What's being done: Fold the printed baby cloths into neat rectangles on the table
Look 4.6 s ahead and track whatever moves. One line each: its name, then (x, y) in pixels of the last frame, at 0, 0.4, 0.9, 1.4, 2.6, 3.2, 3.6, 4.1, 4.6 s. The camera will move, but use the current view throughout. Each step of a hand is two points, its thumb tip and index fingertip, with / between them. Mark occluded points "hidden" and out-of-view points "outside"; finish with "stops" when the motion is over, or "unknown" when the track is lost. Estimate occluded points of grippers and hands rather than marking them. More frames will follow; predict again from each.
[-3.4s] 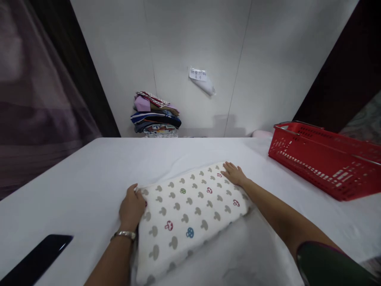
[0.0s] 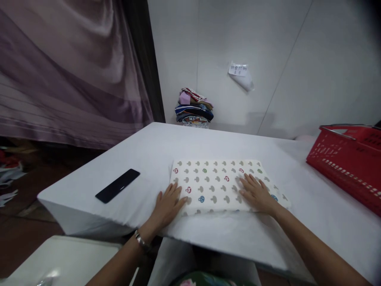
left hand: (185, 198)/(181, 187) (194, 177)/(187, 168) (192, 178)/(187, 169) (192, 178)/(187, 169) (191, 178)/(186, 168) (191, 177)/(187, 168) (192, 177)/(188, 169) (188, 168)/(186, 166) (191, 161)/(188, 159)
right hand: (241, 191)/(239, 179) (216, 171)/(218, 163) (252, 161)/(252, 157) (249, 164)/(250, 161) (249, 166)/(246, 163) (251, 165)/(249, 162) (255, 161)/(254, 158) (255, 159)/(255, 161) (256, 161)/(257, 161)

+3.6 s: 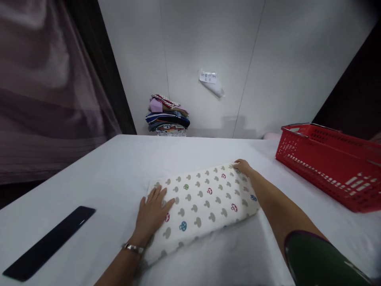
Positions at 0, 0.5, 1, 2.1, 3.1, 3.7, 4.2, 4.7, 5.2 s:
white mushroom-print baby cloth: (203, 200) (203, 201) (203, 200) (201, 198) (207, 199) (214, 200) (212, 202) (213, 201) (207, 201)
left hand: (171, 200)/(166, 189) (164, 189)/(163, 187) (168, 180)/(165, 177) (169, 191)/(167, 181) (154, 258)/(169, 229) (146, 267)/(168, 241) (182, 229)/(178, 210) (185, 194)/(177, 183) (179, 193)/(172, 181)
right hand: (235, 166)/(234, 163) (235, 164)/(235, 166) (236, 166)/(237, 165) (238, 183)/(236, 176) (262, 193)/(263, 191) (235, 214)/(231, 199) (205, 226)/(203, 205) (200, 187)/(201, 175) (223, 172)/(225, 165)

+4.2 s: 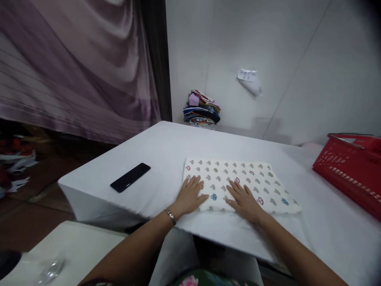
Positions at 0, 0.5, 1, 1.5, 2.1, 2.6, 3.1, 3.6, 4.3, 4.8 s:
white mushroom-print baby cloth: (235, 184) (235, 185) (229, 186) (229, 186) (228, 189) (229, 184) (246, 129) (231, 170) (232, 173) (229, 172)
left hand: (209, 195)/(206, 182) (213, 172)/(207, 163) (207, 171)/(201, 162) (205, 165)/(202, 161) (203, 161)/(202, 161) (200, 157)/(201, 157) (202, 122)/(204, 119) (192, 180)/(200, 179) (182, 183)/(189, 179) (183, 181)/(186, 180)
right hand: (227, 200)/(226, 186) (225, 170)/(227, 162) (248, 166)/(251, 161) (257, 165)/(253, 158) (255, 166)/(249, 164) (263, 163)/(257, 161) (297, 134)/(290, 132) (278, 197)/(267, 191) (267, 198)/(263, 190) (270, 203)/(266, 192)

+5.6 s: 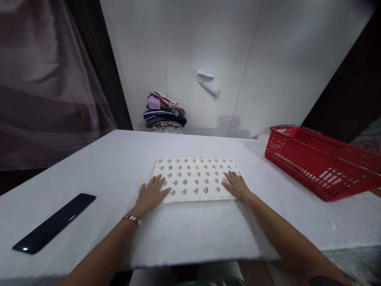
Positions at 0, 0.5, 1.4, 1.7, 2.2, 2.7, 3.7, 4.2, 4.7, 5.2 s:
left hand: (167, 190)/(164, 180) (177, 168)/(172, 162) (175, 171)/(170, 163) (176, 170)/(169, 163) (176, 170)/(169, 163) (176, 169)/(170, 162) (170, 200)/(169, 186) (168, 204)/(168, 191) stops
right hand: (224, 184)/(226, 175) (217, 164)/(220, 159) (187, 166)/(189, 158) unknown

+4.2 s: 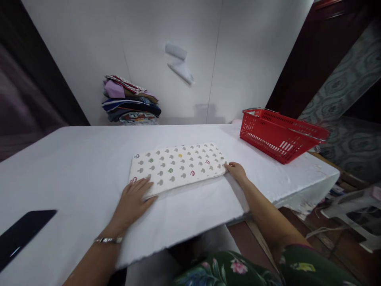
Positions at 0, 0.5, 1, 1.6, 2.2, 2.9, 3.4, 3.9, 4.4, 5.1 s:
left hand: (155, 196)/(153, 183) (155, 195)/(154, 185) (156, 194)/(154, 185) (156, 195)/(153, 185) (155, 194)/(153, 185) (154, 196)/(153, 186) (152, 198)/(153, 184) (149, 196)/(150, 187) stops
right hand: (225, 165)/(227, 166) (233, 161)/(231, 164) (231, 166)/(229, 169) (230, 166)/(231, 169) (226, 165)/(228, 169) stops

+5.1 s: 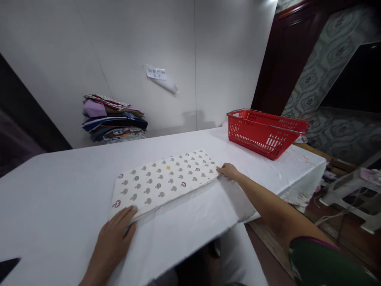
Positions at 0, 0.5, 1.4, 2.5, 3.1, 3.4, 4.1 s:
white mushroom-print baby cloth: (170, 178) (171, 176) (172, 177) (170, 177) (172, 175) (172, 169) (166, 166)
left hand: (132, 221)/(137, 209) (125, 224)/(132, 208) (108, 230)/(132, 206) (113, 225)/(132, 209) (112, 224)/(130, 210) (105, 193)/(120, 182) (63, 152)/(76, 151)
right hand: (217, 170)/(221, 172) (215, 169)/(219, 171) (215, 165)/(217, 165) (216, 168)/(214, 166) (216, 169)/(214, 168) (213, 152)/(212, 151) (219, 128)/(218, 129)

